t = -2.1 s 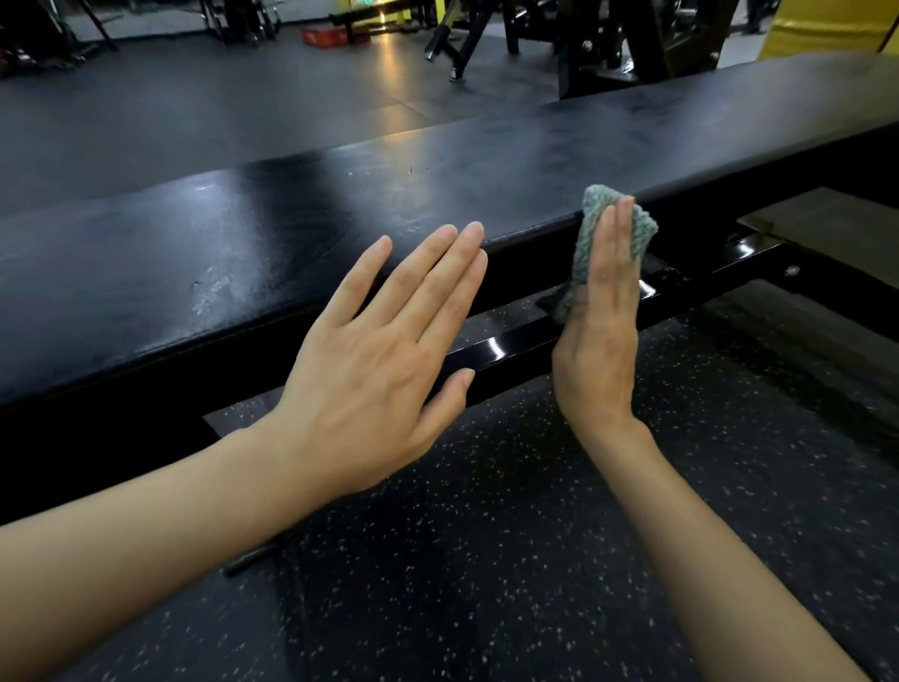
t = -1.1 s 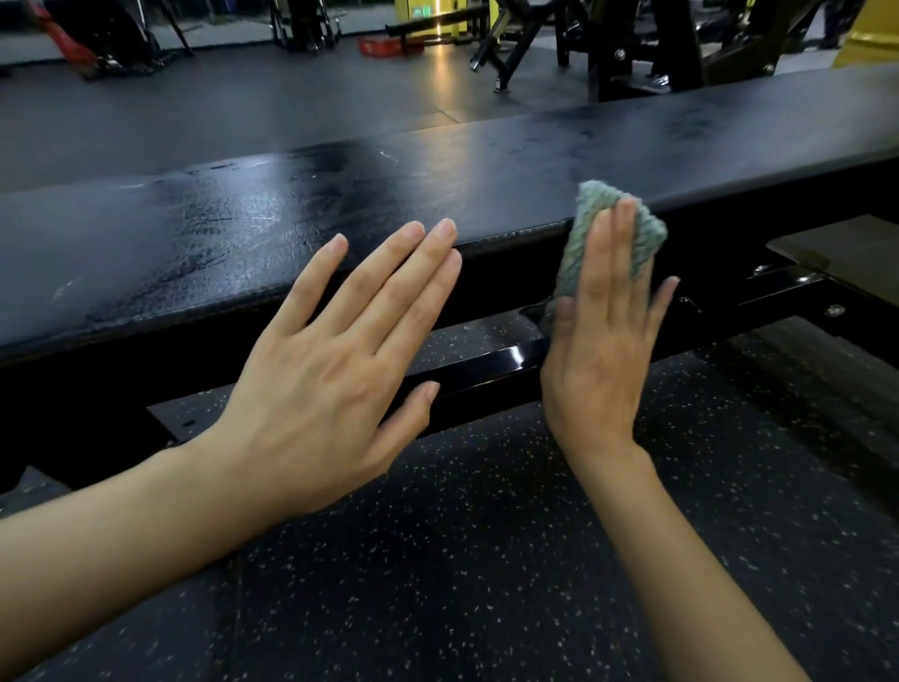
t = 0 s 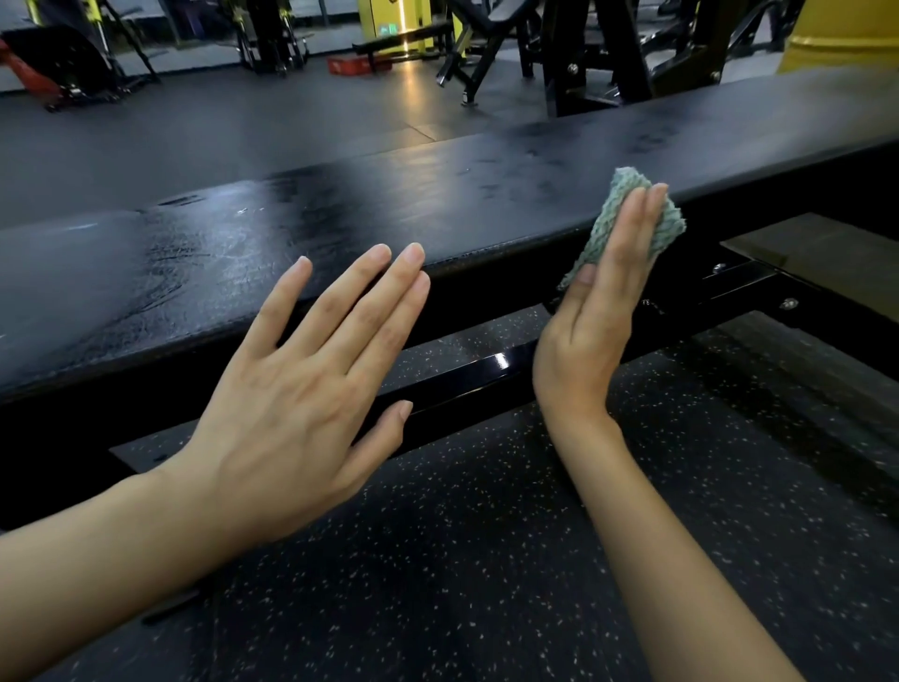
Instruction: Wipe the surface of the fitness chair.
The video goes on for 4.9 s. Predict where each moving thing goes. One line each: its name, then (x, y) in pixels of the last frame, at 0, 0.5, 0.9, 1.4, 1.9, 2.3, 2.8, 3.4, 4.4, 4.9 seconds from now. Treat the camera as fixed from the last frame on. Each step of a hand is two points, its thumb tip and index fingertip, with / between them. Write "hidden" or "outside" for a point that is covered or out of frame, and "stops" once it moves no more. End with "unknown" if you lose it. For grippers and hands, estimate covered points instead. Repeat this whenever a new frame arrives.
green cleaning cloth: (627, 225) (535, 266) (626, 237) (569, 253) (684, 211) (637, 224) (721, 192) (734, 198) (719, 207) (712, 215)
left hand: (399, 391)/(405, 270) (452, 371)/(456, 255) (471, 364)/(471, 251) (496, 356)/(498, 243) (502, 355)/(504, 243) (506, 357)/(509, 243) (521, 352)/(519, 239) (564, 333)/(566, 224) (614, 310)/(625, 209) (650, 291)/(655, 202)
right hand: (596, 263)/(640, 208) (526, 317)/(537, 244) (612, 296)/(635, 211) (567, 307)/(567, 228) (650, 253)/(681, 195) (615, 274)/(645, 200) (692, 235)/(718, 174) (709, 249)/(745, 175) (691, 247)/(732, 184) (678, 260)/(713, 197)

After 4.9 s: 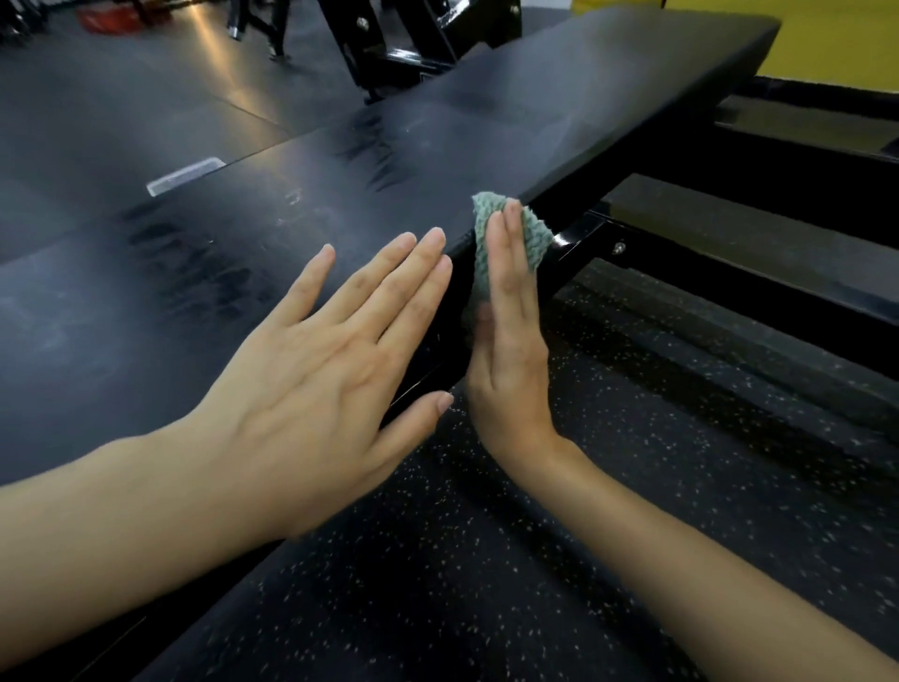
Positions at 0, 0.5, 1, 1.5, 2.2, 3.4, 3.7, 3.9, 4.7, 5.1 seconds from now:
green cleaning cloth: (506, 245) (524, 227) (563, 194) (594, 159) (614, 140) (640, 123) (610, 147) (623, 129) (643, 112) (677, 85)
left hand: (447, 386)/(434, 260) (471, 327)/(478, 198) (486, 322)/(485, 206) (519, 272)/(517, 169) (517, 184)/(536, 143) (556, 138)/(563, 97) (573, 121)/(583, 82) (580, 117)/(591, 84) (597, 105)/(608, 75) (596, 107)/(608, 76)
right hand: (487, 298)/(501, 225) (504, 252)/(527, 193) (548, 218)/(584, 154) (574, 160)/(624, 140) (599, 137)/(649, 108) (628, 119)/(670, 89) (589, 159)/(632, 110) (614, 129)/(652, 94) (629, 111)/(672, 78) (674, 63)/(704, 52)

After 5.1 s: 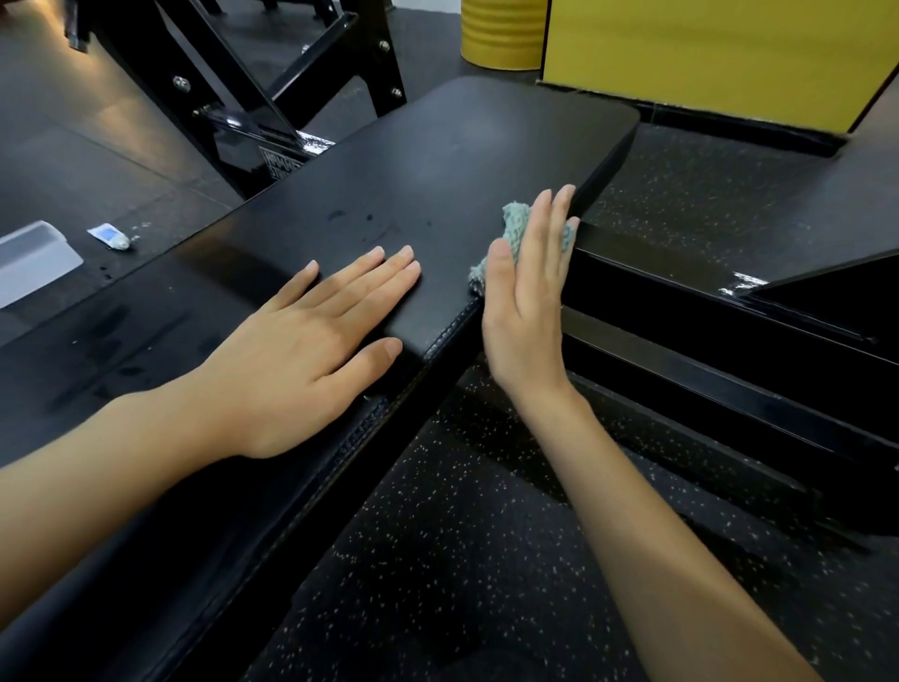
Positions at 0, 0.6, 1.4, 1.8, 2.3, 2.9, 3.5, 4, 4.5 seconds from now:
green cleaning cloth: (517, 246) (485, 283) (521, 242) (558, 189) (529, 226) (575, 172) (570, 176) (594, 148) (616, 122)
left hand: (393, 336)/(422, 257) (395, 336)/(423, 257) (418, 316)/(440, 238) (435, 297)/(455, 221) (449, 279)/(471, 205) (461, 262)/(489, 202) (468, 246)/(499, 195) (481, 224)/(510, 181) (488, 214)/(518, 173)
right hand: (502, 237)/(547, 197) (464, 287)/(509, 222) (502, 238)/(546, 185) (558, 170)/(593, 137) (510, 226)/(546, 171) (579, 150)/(606, 115) (572, 160)/(598, 120) (600, 126)/(622, 94) (622, 98)/(636, 83)

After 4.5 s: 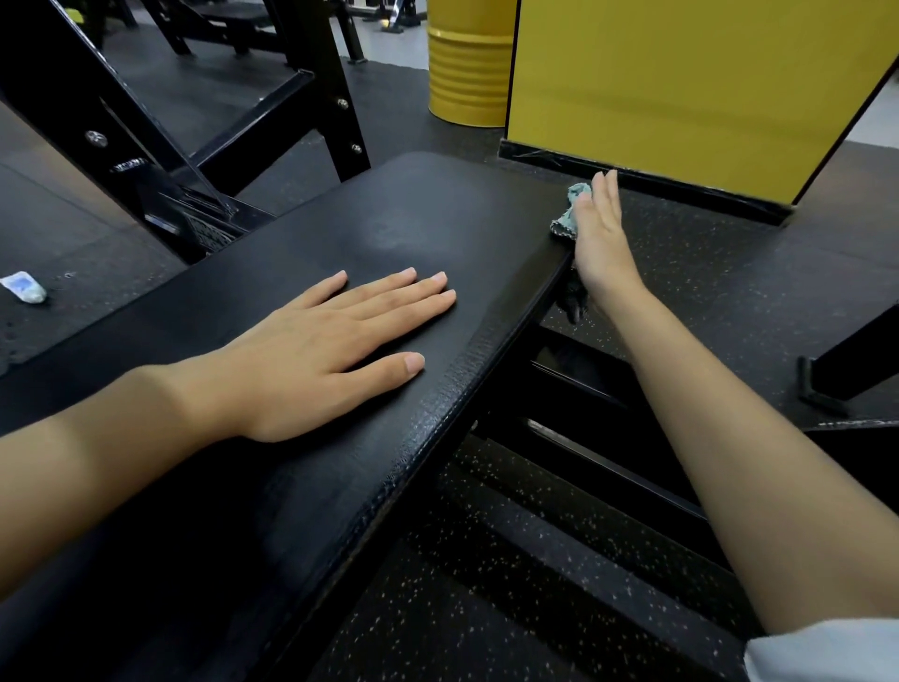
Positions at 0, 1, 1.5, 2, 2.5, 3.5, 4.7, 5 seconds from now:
green cleaning cloth: (577, 214) (566, 232) (526, 273) (485, 314) (240, 375) (283, 351) (195, 358) (199, 361)
left hand: (419, 356)/(462, 291) (411, 322)/(459, 270) (413, 323)/(456, 266) (315, 343)/(346, 279) (100, 404)/(155, 316) (264, 352)/(341, 284) (207, 387)/(255, 323) (218, 392)/(256, 324)
right hand: (584, 193)/(598, 174) (562, 215)/(578, 189) (494, 283)/(506, 235) (380, 329)/(377, 279) (118, 407)/(127, 336) (376, 297)/(366, 251) (354, 291)/(375, 260) (347, 289)/(374, 255)

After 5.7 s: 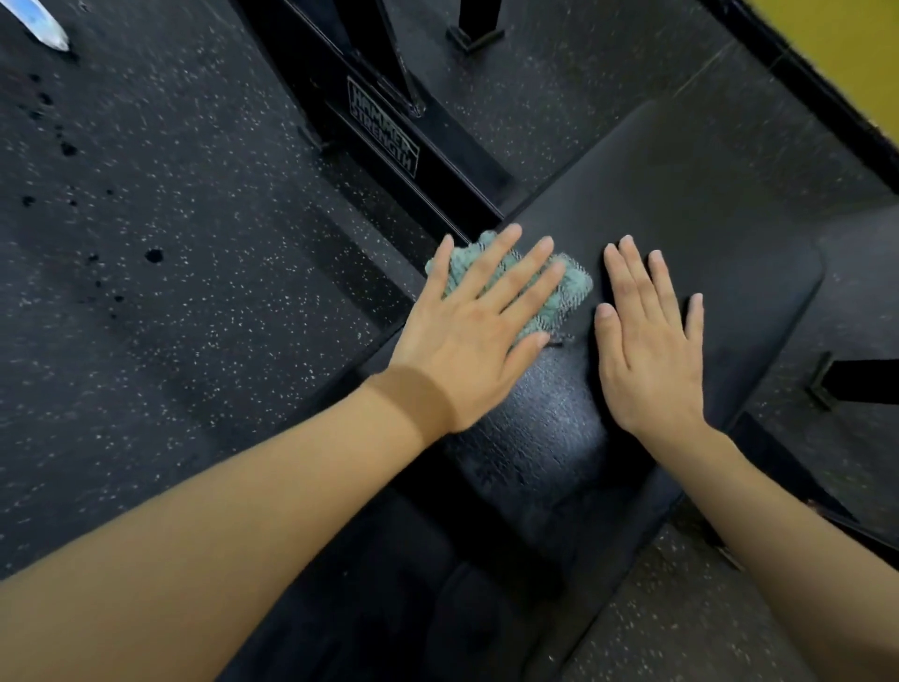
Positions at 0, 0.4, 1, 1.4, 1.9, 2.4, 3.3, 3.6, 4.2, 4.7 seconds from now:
green cleaning cloth: (511, 285) (515, 278) (552, 229) (574, 203) (611, 154) (591, 169) (627, 145) (598, 173) (608, 166) (553, 217)
left hand: (543, 328)/(553, 258) (533, 307)/(549, 253) (573, 233)/(584, 167) (591, 201)/(598, 140) (612, 133)/(614, 93) (582, 179)/(594, 121) (602, 143)/(626, 109) (565, 174)/(591, 140) (598, 161)/(608, 126) (536, 217)/(557, 176)
right hand: (613, 301)/(615, 244) (611, 302)/(615, 245) (626, 270)/(618, 216) (639, 239)/(631, 185) stops

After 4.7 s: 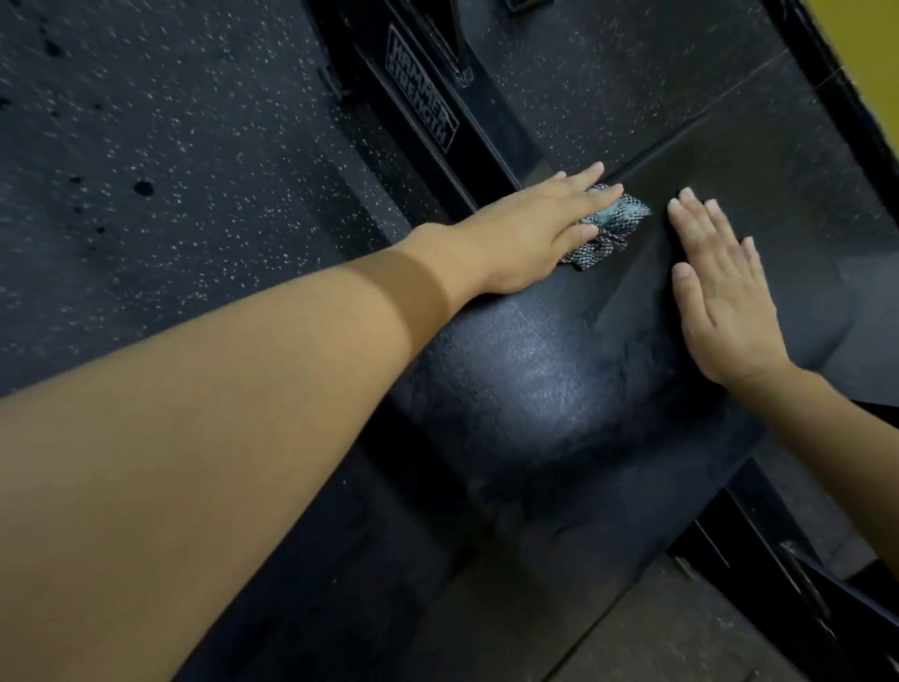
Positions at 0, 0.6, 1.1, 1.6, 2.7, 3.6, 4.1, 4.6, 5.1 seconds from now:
green cleaning cloth: (597, 225) (521, 279) (442, 336) (474, 314) (408, 356) (384, 372) (307, 435) (171, 535) (52, 623)
left hand: (580, 223)/(608, 180) (506, 291)/(537, 236) (421, 347)/(458, 281) (447, 328)/(489, 269) (387, 373)/(434, 304) (361, 382)/(390, 308) (277, 454)/(318, 372) (134, 559)/(188, 468) (12, 649)/(83, 543)
right hand: (688, 261)/(681, 201) (586, 335)/(615, 265) (489, 411)/(509, 327) (492, 410)/(509, 328) (491, 411)/(509, 328) (490, 415)/(512, 328) (408, 467)/(440, 376) (279, 561)/(341, 468) (280, 558)/(340, 462)

